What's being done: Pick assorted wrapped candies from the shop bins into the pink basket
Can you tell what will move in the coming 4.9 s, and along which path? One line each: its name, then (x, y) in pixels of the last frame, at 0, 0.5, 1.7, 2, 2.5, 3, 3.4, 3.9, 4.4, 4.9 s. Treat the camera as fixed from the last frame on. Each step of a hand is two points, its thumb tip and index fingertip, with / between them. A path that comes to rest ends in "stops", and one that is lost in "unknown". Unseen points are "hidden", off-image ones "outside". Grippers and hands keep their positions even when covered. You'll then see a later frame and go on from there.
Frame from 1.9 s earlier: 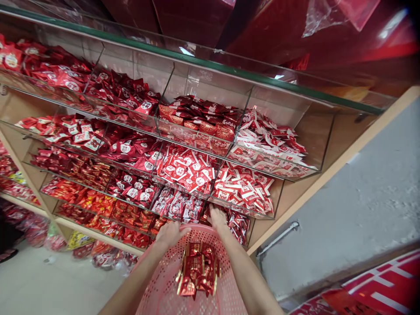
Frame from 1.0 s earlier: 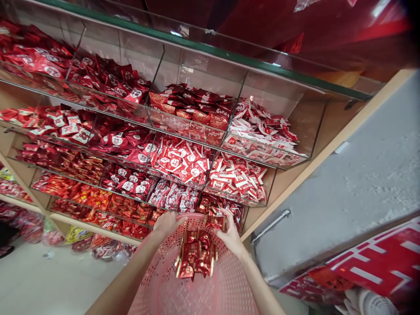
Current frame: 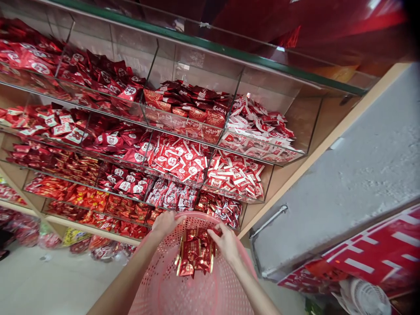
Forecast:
red and gold wrapped candy: (211, 234) (197, 230) hidden hidden hidden hidden hidden hidden hidden hidden
red and gold wrapped candy: hidden hidden hidden (212, 209) (208, 246) (205, 236) hidden hidden hidden hidden
red and gold wrapped candy: hidden hidden hidden hidden hidden hidden hidden hidden (218, 209) (223, 236)
right hand: (211, 229)/(214, 232) (196, 226)/(201, 224) unknown

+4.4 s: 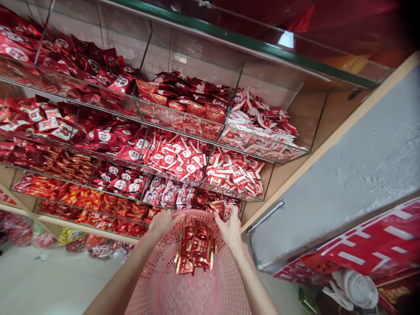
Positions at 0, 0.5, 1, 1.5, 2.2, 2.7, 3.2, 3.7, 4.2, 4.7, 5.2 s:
pink plastic basket: (193, 270) (193, 272) (193, 273) (191, 274) (191, 278) (191, 278) (193, 276) (191, 269) (190, 268) (190, 263) (195, 267)
red and gold wrapped candy: (217, 208) (223, 236) (227, 234) (220, 238) (231, 261) (215, 269) stops
right hand: (218, 213)/(224, 205) (223, 242)/(227, 219) (232, 231)/(222, 225) (222, 238)/(221, 235) (227, 258)/(229, 254) (222, 278)/(224, 260) unknown

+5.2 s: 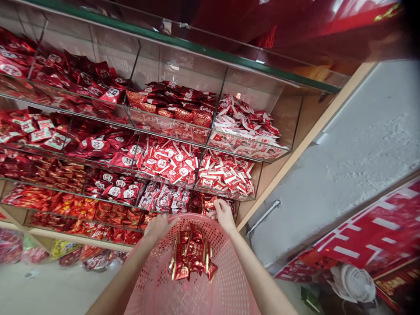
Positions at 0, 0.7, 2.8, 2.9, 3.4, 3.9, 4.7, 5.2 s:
pink plastic basket: (192, 271) (191, 278) (189, 280) (189, 280) (187, 272) stops
red and gold wrapped candy: (209, 206) (215, 239) hidden (215, 262) (218, 265) (218, 265) hidden hidden
red and gold wrapped candy: hidden hidden hidden hidden hidden (198, 208) (220, 237) (214, 251)
right hand: (214, 201)/(210, 206) (227, 239)/(216, 236) unknown

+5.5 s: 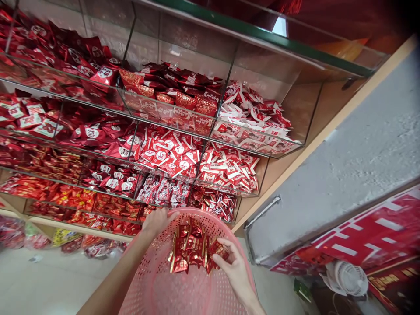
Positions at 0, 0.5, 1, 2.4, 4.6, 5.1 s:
pink plastic basket: (188, 268) (189, 269) (188, 266) (189, 269) (181, 252) (186, 259)
red and gold wrapped candy: (217, 252) (216, 263) (217, 259) (213, 247) hidden hidden
right hand: (217, 255)/(220, 238) (221, 260)/(221, 253) (222, 257)/(223, 255) (223, 254)/(218, 253) unknown

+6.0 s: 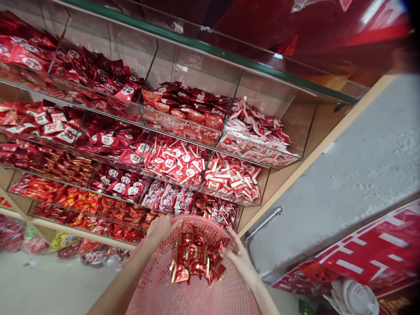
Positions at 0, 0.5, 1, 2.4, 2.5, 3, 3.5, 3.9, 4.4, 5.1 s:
pink plastic basket: (190, 275) (191, 268) (191, 270) (190, 266) (190, 267) (190, 272) (189, 276) (190, 280) (190, 279) (189, 276)
red and gold wrapped candy: (224, 246) (218, 247) (213, 250) hidden hidden hidden hidden hidden hidden hidden
red and gold wrapped candy: hidden hidden hidden hidden (216, 207) (216, 213) (226, 255) (210, 289) (216, 258) (211, 246)
right hand: (225, 248)/(227, 229) (216, 250)/(215, 240) (214, 253)/(211, 242) (217, 202)/(215, 202) (219, 204)/(217, 206) (225, 218)/(224, 219) (236, 263)/(238, 255) (221, 296)/(220, 295) (224, 258)/(224, 256) (216, 248)/(218, 243)

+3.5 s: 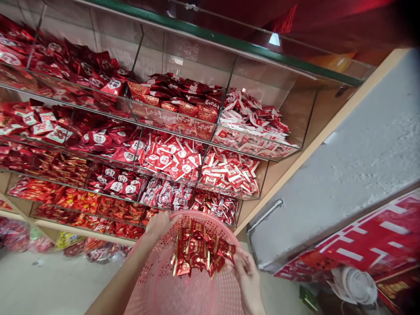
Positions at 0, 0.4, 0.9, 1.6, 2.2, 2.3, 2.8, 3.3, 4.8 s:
pink plastic basket: (190, 270) (191, 274) (190, 273) (190, 270) (193, 266) (191, 266) (190, 256) (191, 258) (191, 269)
red and gold wrapped candy: (225, 249) (210, 282) (215, 253) (210, 241) hidden hidden hidden hidden hidden
right hand: (236, 256)/(237, 249) (221, 288)/(220, 288) (223, 253)/(224, 250) (215, 242)/(218, 237) (211, 203)/(206, 198) (210, 202)/(206, 195) (209, 192)/(203, 186) (209, 194)/(204, 190) (220, 260)/(221, 255)

